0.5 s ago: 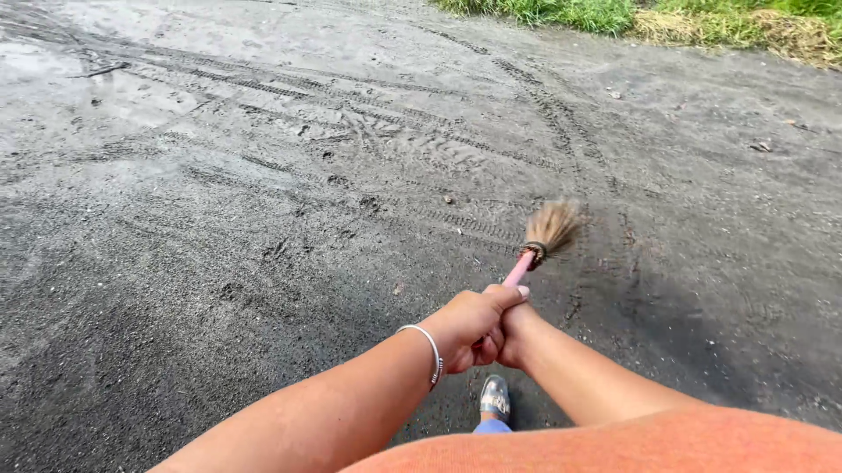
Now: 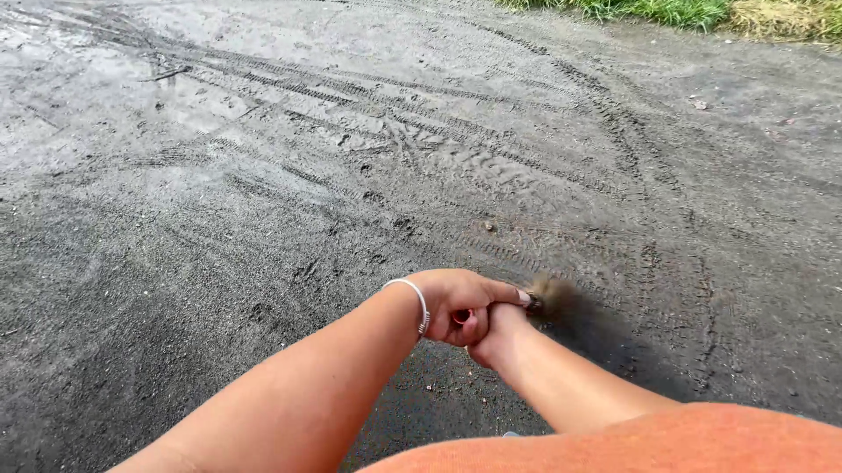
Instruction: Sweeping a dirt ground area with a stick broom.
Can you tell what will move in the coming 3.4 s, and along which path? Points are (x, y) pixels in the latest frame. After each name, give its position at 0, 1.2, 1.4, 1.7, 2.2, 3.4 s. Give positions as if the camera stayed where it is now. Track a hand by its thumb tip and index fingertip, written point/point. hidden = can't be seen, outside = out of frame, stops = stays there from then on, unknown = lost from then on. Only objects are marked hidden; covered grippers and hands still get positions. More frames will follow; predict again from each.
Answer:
stick broom with pink handle: (534, 301) (570, 199) (616, 163) (561, 175) (791, 166) (830, 59)
left hand: (521, 290)/(490, 304) (502, 188)/(479, 210) (569, 181)/(552, 207) (623, 193)/(611, 217) (718, 182)/(694, 204) outside/(832, 68)
right hand: (478, 288)/(468, 299) (494, 216)/(488, 223) (547, 203)/(534, 211) (573, 209)/(555, 221) (664, 209)/(645, 212) (787, 89)/(763, 98)

